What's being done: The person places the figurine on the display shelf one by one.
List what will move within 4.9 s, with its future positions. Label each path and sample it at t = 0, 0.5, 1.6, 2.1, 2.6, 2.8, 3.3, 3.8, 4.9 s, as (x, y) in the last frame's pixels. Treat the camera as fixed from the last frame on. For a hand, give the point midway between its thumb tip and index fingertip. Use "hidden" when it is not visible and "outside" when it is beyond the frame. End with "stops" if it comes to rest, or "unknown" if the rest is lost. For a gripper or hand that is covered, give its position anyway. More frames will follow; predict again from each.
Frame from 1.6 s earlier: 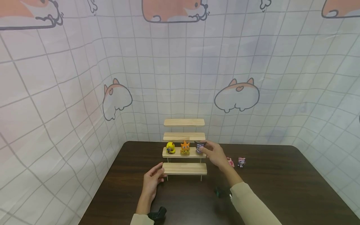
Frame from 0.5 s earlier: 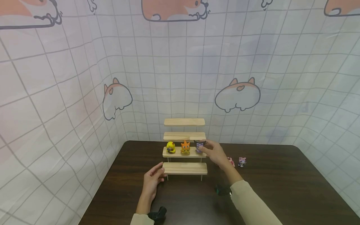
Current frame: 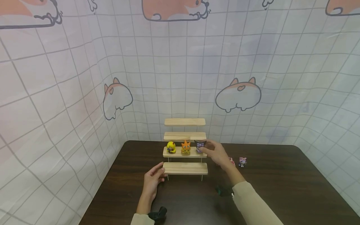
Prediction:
right hand: (200, 143) (208, 153) (237, 172) (243, 166) (243, 162) (242, 161) (240, 158) (239, 158) (238, 153)

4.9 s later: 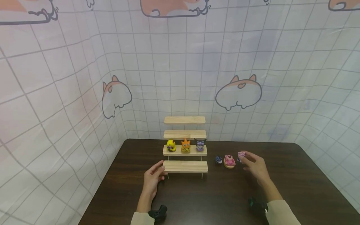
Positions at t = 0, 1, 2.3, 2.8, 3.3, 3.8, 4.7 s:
small white figurine with pink hat: (241, 156) (236, 161) (209, 163) (195, 163) (184, 163) (177, 163) (172, 162)
right hand: (238, 152) (233, 156) (206, 159) (193, 159) (182, 159) (175, 158) (170, 157)

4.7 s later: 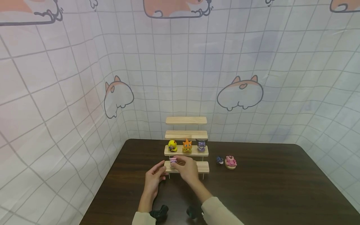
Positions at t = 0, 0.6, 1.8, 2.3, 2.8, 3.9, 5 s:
right hand: (172, 158) (171, 159) (176, 161) (185, 167) (204, 165) (230, 159) (228, 159)

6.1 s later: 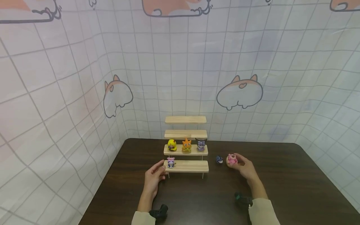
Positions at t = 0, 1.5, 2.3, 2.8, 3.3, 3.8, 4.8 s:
pink bear figurine: (232, 160) (228, 157) (210, 157) (199, 161) (193, 164) (191, 164) (188, 163)
right hand: (229, 157) (226, 153) (208, 155) (197, 159) (191, 161) (189, 161) (188, 161)

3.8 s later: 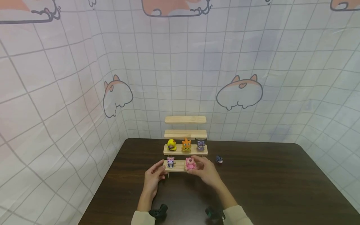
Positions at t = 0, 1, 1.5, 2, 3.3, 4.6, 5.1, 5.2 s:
right hand: (189, 161) (188, 161) (188, 161) (187, 161) (213, 165) (220, 157) stops

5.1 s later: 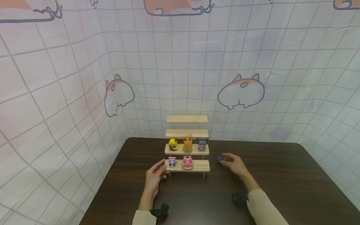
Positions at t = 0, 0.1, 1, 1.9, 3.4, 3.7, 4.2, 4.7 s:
small dark blue figurine: (220, 159) (221, 159) (221, 159) (221, 159) (206, 161) (205, 162) stops
right hand: (219, 157) (219, 157) (218, 156) (218, 156) (204, 159) (202, 159) stops

